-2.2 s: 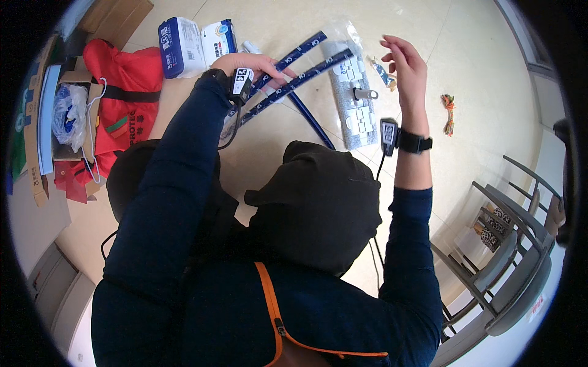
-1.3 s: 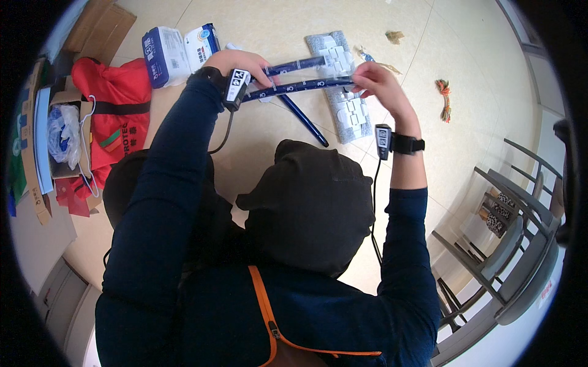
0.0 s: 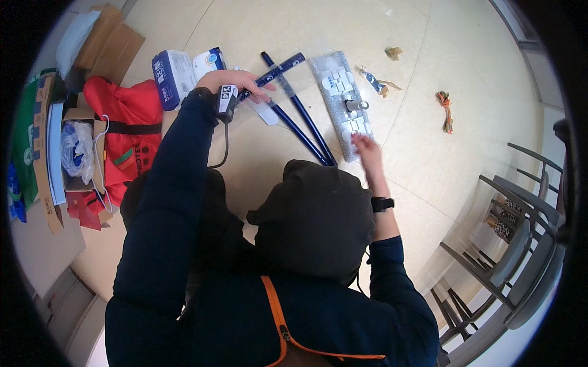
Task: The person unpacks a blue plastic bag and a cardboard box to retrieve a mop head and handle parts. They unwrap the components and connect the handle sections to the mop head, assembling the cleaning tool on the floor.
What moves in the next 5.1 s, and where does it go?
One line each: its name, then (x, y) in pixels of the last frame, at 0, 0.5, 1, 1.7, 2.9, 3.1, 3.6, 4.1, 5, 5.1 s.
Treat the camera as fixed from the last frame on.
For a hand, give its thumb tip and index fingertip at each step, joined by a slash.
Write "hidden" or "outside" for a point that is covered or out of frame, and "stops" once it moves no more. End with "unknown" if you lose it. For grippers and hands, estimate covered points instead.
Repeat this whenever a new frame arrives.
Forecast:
plain blue handle section: (300, 107) (300, 107) (300, 107) (300, 107) (300, 107) (288, 112) (296, 116) (336, 82) (280, 100) (286, 98)
blue handle section with white grip: (256, 84) (276, 96) (331, 86) (386, 77) (284, 59) (292, 69) (301, 77) stops
clear plastic sleeve: (270, 88) (296, 103) (277, 100) (218, 126) hidden hidden hidden hidden (250, 110) (250, 110)
left hand: (264, 94)/(269, 95) (275, 110)/(283, 107) (248, 100)/(246, 101) (208, 138)/(212, 140) (276, 60)/(276, 62) (268, 88)/(273, 84) (272, 94)/(278, 82) (304, 64)/(304, 51) (260, 76)/(265, 75) (259, 76)/(264, 74)
right hand: (356, 138)/(353, 137) (336, 93)/(326, 84) (415, 94)/(406, 91) (453, 139)/(443, 140) (307, 111)/(310, 103) (326, 122)/(329, 114) (310, 143)/(322, 135) (380, 125)/(382, 114) (340, 124)/(340, 123) (337, 127)/(339, 126)

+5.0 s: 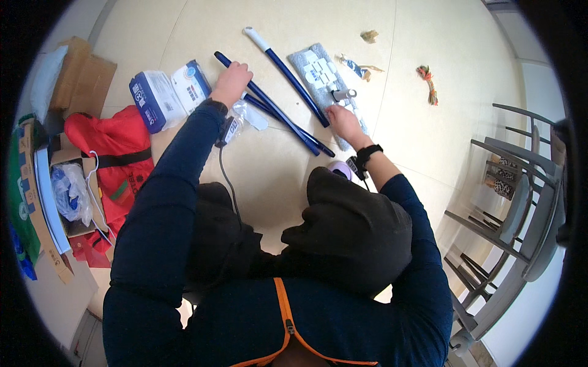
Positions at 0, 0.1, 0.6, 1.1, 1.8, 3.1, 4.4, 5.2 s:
plain blue handle section: (268, 102) (274, 99) (246, 63) (253, 79) (240, 97) stops
blue handle section with white connector: (273, 113) (273, 113) (279, 115) (372, 92) (428, 109) (434, 104) (420, 110) (416, 75)
flat gray mop head: (329, 95) (329, 95) (329, 95) (329, 95) (329, 95) (334, 112) (331, 117) (325, 82)
left hand: (242, 81)/(246, 79) (241, 81)/(245, 78) (211, 63)/(215, 55) (218, 67)/(222, 64) (315, 85)/(325, 72) (358, 118)/(358, 111) (353, 122)/(360, 114) (289, 86)/(290, 85)
right hand: (330, 115)/(329, 113) (327, 118)/(328, 117) (325, 149)/(330, 142) (414, 150)/(412, 159) (491, 135)/(503, 145) (532, 112)/(518, 101) (499, 94)/(477, 118) (485, 68)/(474, 69)

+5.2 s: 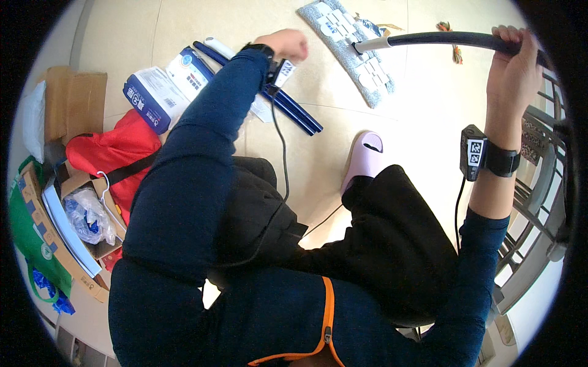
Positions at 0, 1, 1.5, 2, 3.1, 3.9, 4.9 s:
plain blue handle section: (262, 91) (256, 94) outside hidden hidden hidden hidden
blue handle section with white connector: (450, 38) (451, 32) (451, 32) (478, 30) (442, 28) (441, 25) hidden
left hand: (301, 55)/(302, 53) (260, 94)/(265, 90) outside unknown
right hand: (525, 40)/(515, 39) (364, 106)/(369, 101) (351, 38)/(350, 39) unknown

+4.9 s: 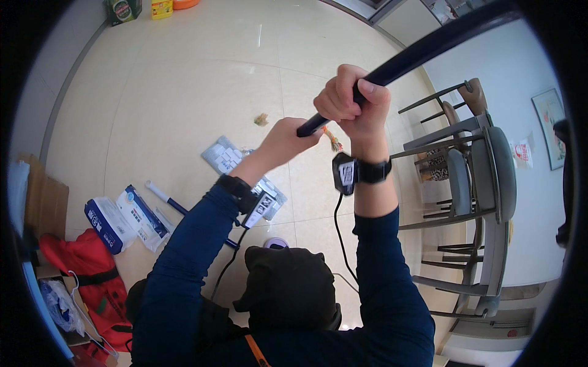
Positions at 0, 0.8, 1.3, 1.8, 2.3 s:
plain blue handle section: (397, 66) (393, 69) (355, 60) (361, 65) (362, 75)
blue handle section with white connector: hidden (264, 162) (263, 151) (278, 145) (282, 146)
left hand: (319, 133)/(307, 141) (321, 128)/(311, 134) (311, 125)/(303, 130) (252, 157)/(234, 141) (191, 208)/(179, 212)
right hand: (367, 83)/(353, 103) (348, 74)/(345, 95) (323, 64)/(328, 86) (335, 56)/(338, 79) (337, 66)/(335, 93)

